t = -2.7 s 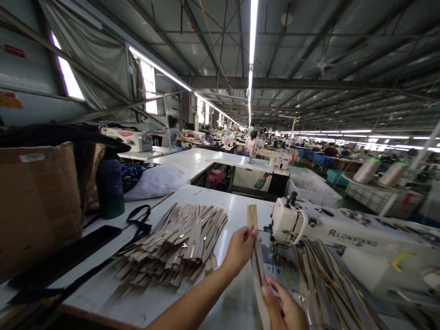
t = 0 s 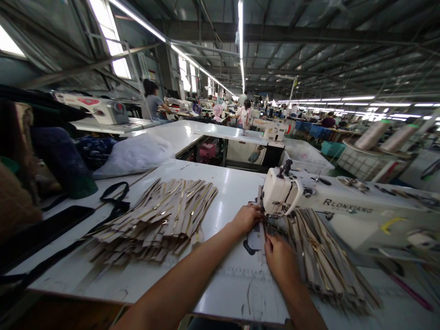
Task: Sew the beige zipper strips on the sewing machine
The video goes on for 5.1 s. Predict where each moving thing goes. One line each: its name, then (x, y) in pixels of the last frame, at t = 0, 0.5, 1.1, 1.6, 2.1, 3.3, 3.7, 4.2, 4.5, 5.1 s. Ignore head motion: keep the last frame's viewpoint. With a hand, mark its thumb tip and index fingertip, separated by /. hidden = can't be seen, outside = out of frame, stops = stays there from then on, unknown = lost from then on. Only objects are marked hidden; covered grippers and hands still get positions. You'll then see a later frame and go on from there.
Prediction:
beige zipper strip: (263, 225) (262, 223) (264, 222) (264, 222) (265, 223) (262, 215) (261, 208) (259, 199) (252, 197) (238, 224)
left hand: (263, 220)/(264, 222) (262, 218)/(264, 221) (263, 227)/(265, 222) (263, 233)/(259, 225) (264, 247)/(270, 241) (264, 237)/(265, 232) (264, 237)/(266, 224) (263, 238)/(266, 219) (255, 228)/(256, 212) (251, 260)/(248, 260)
right hand: (271, 240)/(264, 235) (270, 237)/(264, 234) (271, 242)/(265, 236) (271, 242)/(265, 235) (271, 248)/(269, 249) (268, 240)/(265, 229) (268, 242)/(266, 233) (266, 244)/(263, 237) stops

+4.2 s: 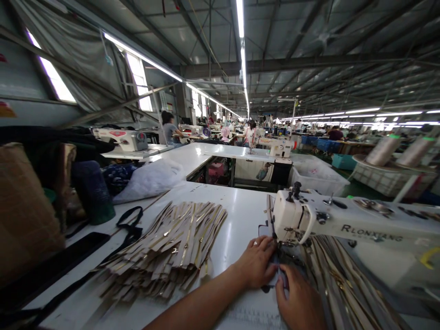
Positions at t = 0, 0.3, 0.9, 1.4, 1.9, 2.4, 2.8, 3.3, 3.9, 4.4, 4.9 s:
beige zipper strip: (271, 223) (263, 220) (250, 254) (288, 301) (289, 306) (288, 310) (289, 312) (288, 309) (289, 315) (289, 317) (289, 311)
left hand: (278, 270)/(280, 246) (269, 258)/(268, 238) (266, 301)/(263, 300) (282, 269)/(283, 270) (280, 268)/(282, 271) (280, 273)/(284, 271) (280, 271)/(283, 272) (281, 263)/(283, 267) (280, 261)/(282, 263) (280, 263)/(281, 261) (281, 264)/(286, 264)
right hand: (283, 278)/(278, 268) (282, 278)/(278, 268) (284, 277)/(277, 270) (299, 266)/(284, 267) (288, 273)/(281, 271) (287, 272)/(281, 271) (286, 273)/(281, 270) (287, 272)/(281, 264) (287, 267)/(280, 260) (286, 267)/(280, 260) (291, 285)/(286, 275)

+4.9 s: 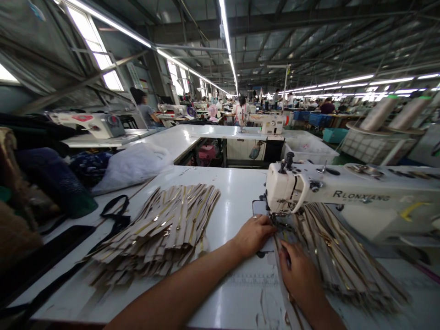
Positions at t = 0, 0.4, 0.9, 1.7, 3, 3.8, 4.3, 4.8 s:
beige zipper strip: (281, 270) (281, 269) (279, 269) (276, 255) (233, 222) (192, 213) stops
beige zipper strip: hidden hidden hidden hidden hidden hidden (337, 238) (255, 234)
left hand: (274, 233)/(278, 232) (273, 233)/(278, 233) (269, 237)/(275, 235) (267, 234)/(274, 233) (232, 212)/(237, 210) (234, 216)/(235, 218) (268, 246)/(269, 245) (257, 228)/(261, 263)
right hand: (283, 249)/(278, 242) (285, 254)/(276, 251) (283, 242)/(273, 239) (277, 232)/(272, 228) (270, 237)/(268, 227) (277, 237)/(270, 235) (360, 252)/(355, 256) (266, 246)/(257, 250)

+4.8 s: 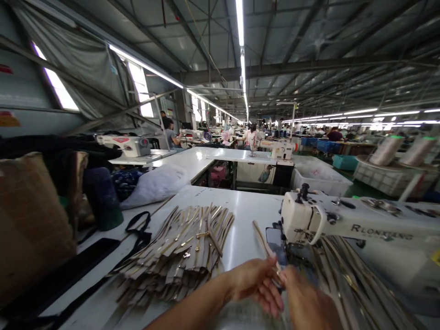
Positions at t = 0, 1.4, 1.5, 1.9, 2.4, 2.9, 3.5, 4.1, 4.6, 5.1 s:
beige zipper strip: (274, 263) (257, 262) (261, 259) (273, 263) (274, 263) (274, 259) (283, 252) stops
left hand: (276, 256)/(281, 299) (258, 231)/(259, 238) (258, 233)/(258, 234) (276, 266)/(279, 268) (278, 267)/(283, 264) (277, 260)/(281, 264) (286, 250)/(291, 254) (285, 255)/(288, 251) (286, 256)/(285, 257) (287, 255)/(286, 256)
right hand: (286, 278)/(276, 282) (265, 290)/(268, 309) (272, 279)/(269, 289) (285, 274)/(281, 276) (287, 278)/(281, 278) (292, 281)/(281, 277) (295, 270)/(288, 265) (296, 274)/(289, 271) stops

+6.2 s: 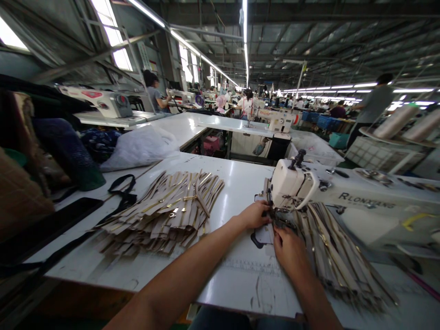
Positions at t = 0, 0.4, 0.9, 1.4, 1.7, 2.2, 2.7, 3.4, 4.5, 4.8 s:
beige zipper strip: (269, 217) (270, 216) (272, 218) (271, 217) (271, 214) (269, 206) (267, 200) (266, 194) (288, 253) (277, 262)
left hand: (271, 222)/(272, 216) (270, 229)/(273, 226) (273, 234)/(277, 233) (272, 236)/(277, 235) (272, 237)/(276, 234) (272, 235)/(273, 224) (271, 234)/(274, 214) (266, 221)/(269, 206) (291, 232)/(288, 231) (268, 227)/(274, 230)
right hand: (279, 234)/(272, 230) (280, 235)/(274, 235) (280, 243)/(279, 245) (280, 243)/(279, 247) (280, 240)/(275, 241) (277, 234)/(272, 223) (278, 237)/(272, 227) (276, 239)/(268, 230) (287, 228)/(278, 220) (280, 231)/(272, 232)

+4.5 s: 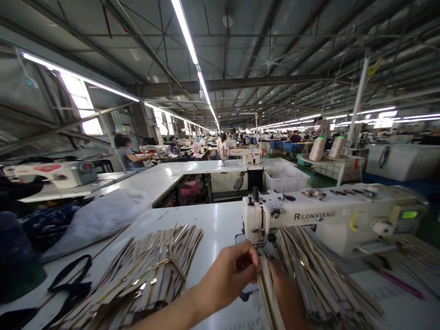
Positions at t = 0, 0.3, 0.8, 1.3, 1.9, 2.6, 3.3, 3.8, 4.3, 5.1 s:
beige zipper strip: (268, 295) (267, 313) (270, 321) (269, 319) (269, 318) (268, 314) (270, 318) (269, 316) (269, 310) (264, 299)
left hand: (259, 268)/(257, 268) (250, 271)/(257, 272) (255, 272)/(260, 273) (255, 278)/(260, 275) (255, 277)/(259, 274) (256, 268)/(261, 267) stops
right hand: (266, 265)/(260, 259) (262, 271)/(257, 275) (263, 273)/(257, 272) (263, 274)/(259, 273) (263, 275)/(259, 276) (263, 274)/(258, 268) (263, 270)/(258, 264) (266, 279)/(261, 273) (272, 290)/(263, 287) (262, 268)/(258, 268)

